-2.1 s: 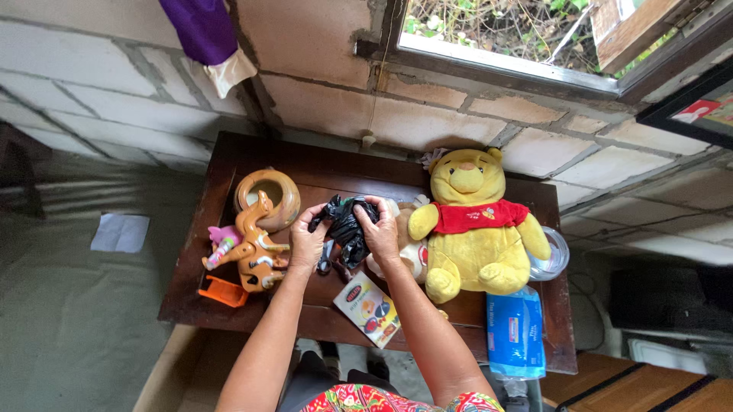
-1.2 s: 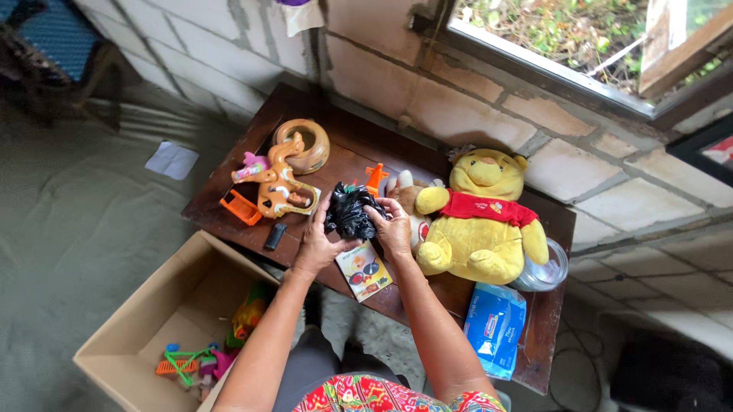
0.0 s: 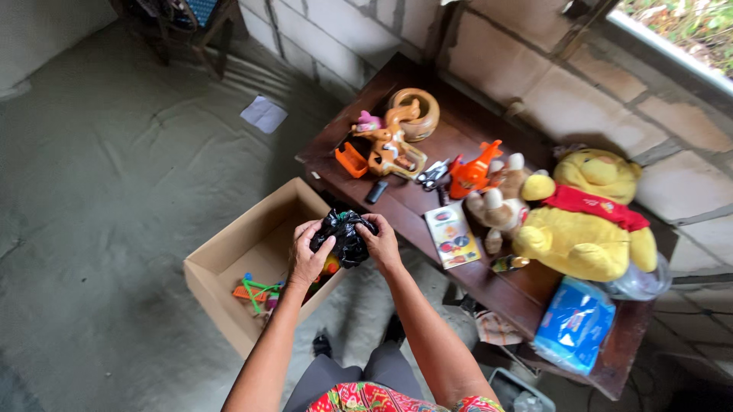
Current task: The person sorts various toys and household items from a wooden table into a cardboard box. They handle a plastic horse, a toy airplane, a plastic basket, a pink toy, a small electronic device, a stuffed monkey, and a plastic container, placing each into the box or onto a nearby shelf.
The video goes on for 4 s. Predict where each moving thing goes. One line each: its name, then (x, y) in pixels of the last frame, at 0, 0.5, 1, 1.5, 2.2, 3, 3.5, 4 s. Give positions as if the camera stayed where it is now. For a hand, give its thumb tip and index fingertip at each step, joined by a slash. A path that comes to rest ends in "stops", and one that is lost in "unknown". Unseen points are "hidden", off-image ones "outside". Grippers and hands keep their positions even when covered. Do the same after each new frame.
black plastic toy horse: (344, 236) (280, 260) (280, 260) (280, 260) (280, 260) (280, 260) (280, 260) hidden
orange toy airplane: (473, 172) (473, 172) (473, 172) (473, 172) (473, 172) (473, 172) (473, 172) (485, 152)
left hand: (332, 239)/(322, 223) (283, 249)/(273, 224) (302, 247)/(297, 221) (341, 245)/(339, 222) (418, 222)/(415, 203) (453, 181)/(449, 171) (466, 164)/(461, 164) (480, 147)/(479, 146)
right hand: (357, 225)/(361, 218) (326, 231)/(341, 214) (350, 239)/(359, 225) (385, 241)/(393, 228) (459, 221)/(464, 209) (496, 188)/(498, 182) (487, 176)/(487, 174) (494, 161)/(495, 153)

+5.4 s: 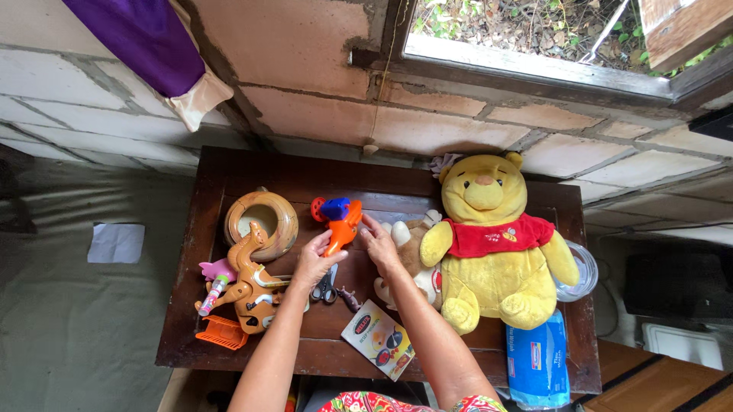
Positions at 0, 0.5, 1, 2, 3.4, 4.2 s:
orange toy airplane: (340, 222) (351, 213) (345, 217) (349, 212) (333, 272) (252, 350)
left hand: (345, 254)/(331, 230) (323, 230)/(329, 226) (339, 243)/(341, 242) (348, 247)/(343, 228) (348, 331)/(334, 306) outside/(246, 401)
right hand: (362, 230)/(364, 214) (371, 215)/(379, 200) (363, 223)/(367, 209) (363, 243)/(362, 228) (366, 330)/(356, 304) outside/(266, 394)

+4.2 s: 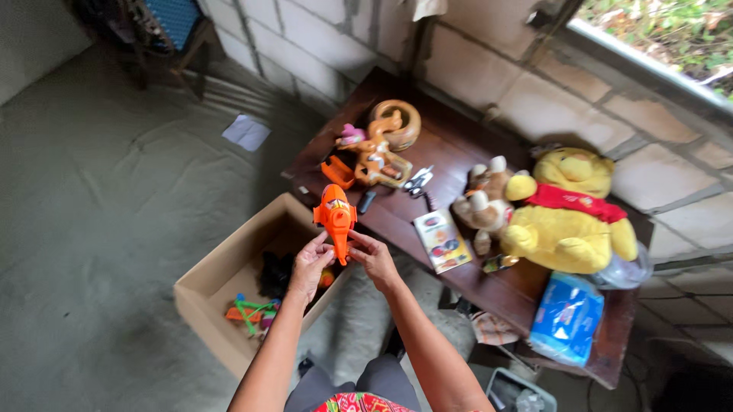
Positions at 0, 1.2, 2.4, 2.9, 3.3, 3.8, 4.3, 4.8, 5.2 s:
orange toy airplane: (336, 217) (325, 270) (287, 244) stops
left hand: (332, 251)/(329, 231) (296, 293)/(295, 279) (316, 269)/(317, 255) (350, 243)/(348, 229) (364, 232)/(363, 220) (365, 212)/(362, 201) (363, 180)/(352, 169) (367, 179)/(355, 170) (372, 181)/(361, 170)
right hand: (349, 250)/(348, 231) (325, 284)/(326, 271) (357, 264)/(361, 250) (391, 232)/(392, 220) (408, 216)/(407, 205) (415, 205)/(416, 196) (406, 184)/(408, 178) (398, 187)/(406, 182) (400, 183)/(410, 175)

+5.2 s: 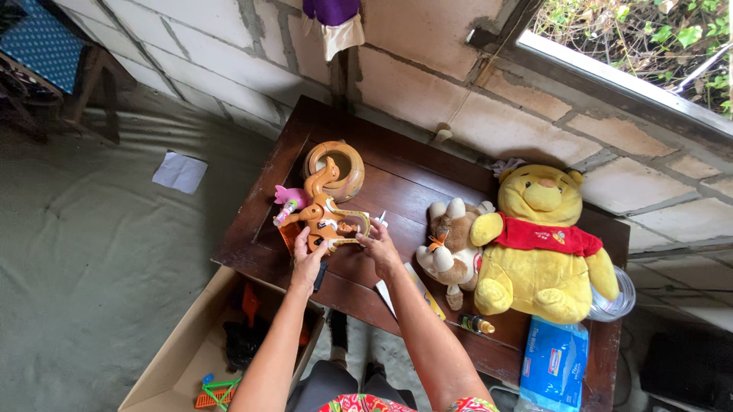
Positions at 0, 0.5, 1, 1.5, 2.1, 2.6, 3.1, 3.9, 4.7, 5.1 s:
brown toy camel with rider: (326, 216) (342, 217) (396, 211) (417, 211) (424, 207) (424, 202) (420, 202) (421, 195) (426, 200) (429, 200)
left hand: (325, 242)/(311, 226) (338, 243)/(323, 225) (377, 235)/(367, 215) (391, 232)/(381, 215) (399, 228)/(392, 213) (397, 211)/(381, 200) (390, 208)/(386, 202) (381, 193)/(381, 190) (403, 218)/(399, 200) (382, 188)/(372, 171)
right hand: (358, 236)/(367, 219) (382, 233)/(389, 226) (422, 227)/(428, 213) (446, 222)/(451, 207) (455, 215)/(458, 202) (450, 206)/(452, 192) (440, 200)/(452, 186) (442, 209)/(472, 189) (447, 211)/(472, 194) (443, 212)/(477, 184)

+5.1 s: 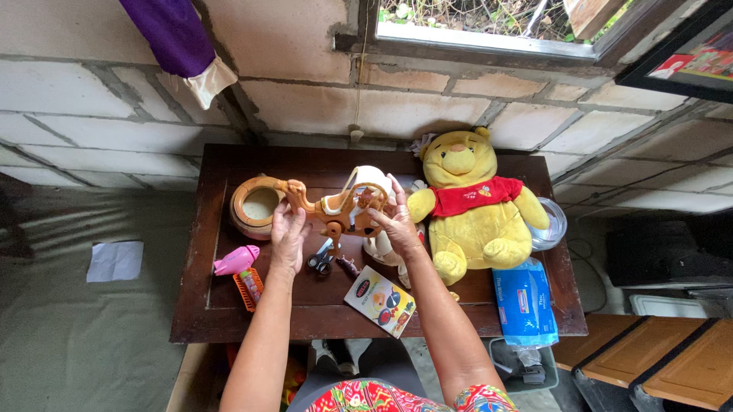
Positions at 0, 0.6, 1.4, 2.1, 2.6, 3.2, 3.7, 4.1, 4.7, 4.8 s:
brown toy camel with rider: (345, 208) (339, 214) (343, 213) (346, 214) (348, 220) (353, 245) (341, 297) (310, 331) outside outside
left hand: (303, 210)/(291, 196) (297, 222)/(291, 221) (297, 219)/(295, 215) (298, 218)/(293, 211) (291, 224)/(291, 216) (316, 267)/(297, 251) (307, 330)/(284, 315) (277, 380)/(255, 369) outside outside
right hand: (367, 212)/(390, 174) (367, 211)/(371, 194) (368, 211)/(370, 201) (374, 214)/(376, 203) (385, 213)/(395, 195) (391, 243)/(394, 231) (381, 290)/(381, 277) (348, 317)/(347, 306) (289, 398)/(291, 385) (287, 407)/(290, 395)

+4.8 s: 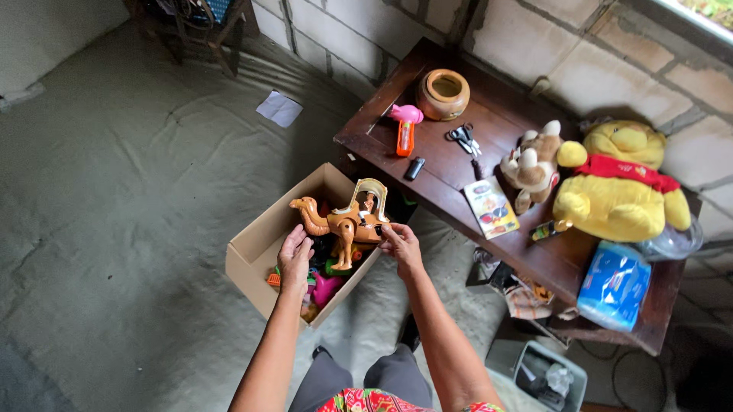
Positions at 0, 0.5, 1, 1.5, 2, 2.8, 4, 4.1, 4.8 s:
brown toy camel with rider: (346, 222) (350, 238) (350, 244) (344, 239) stops
left hand: (309, 240)/(301, 226) (303, 252)/(299, 239) (313, 253)/(311, 244) (315, 262)/(314, 253) (314, 260)/(314, 250) (338, 250)/(337, 236) (390, 200)/(386, 190) (389, 194)/(385, 184) (384, 152)/(380, 145)
right hand: (386, 227)/(387, 226) (380, 250)/(383, 250) (372, 254)/(379, 257) (371, 257)/(376, 255) (372, 260)/(373, 257) (400, 257)/(402, 252) (458, 200)/(457, 196) (456, 195)/(455, 192) (422, 161)/(425, 157)

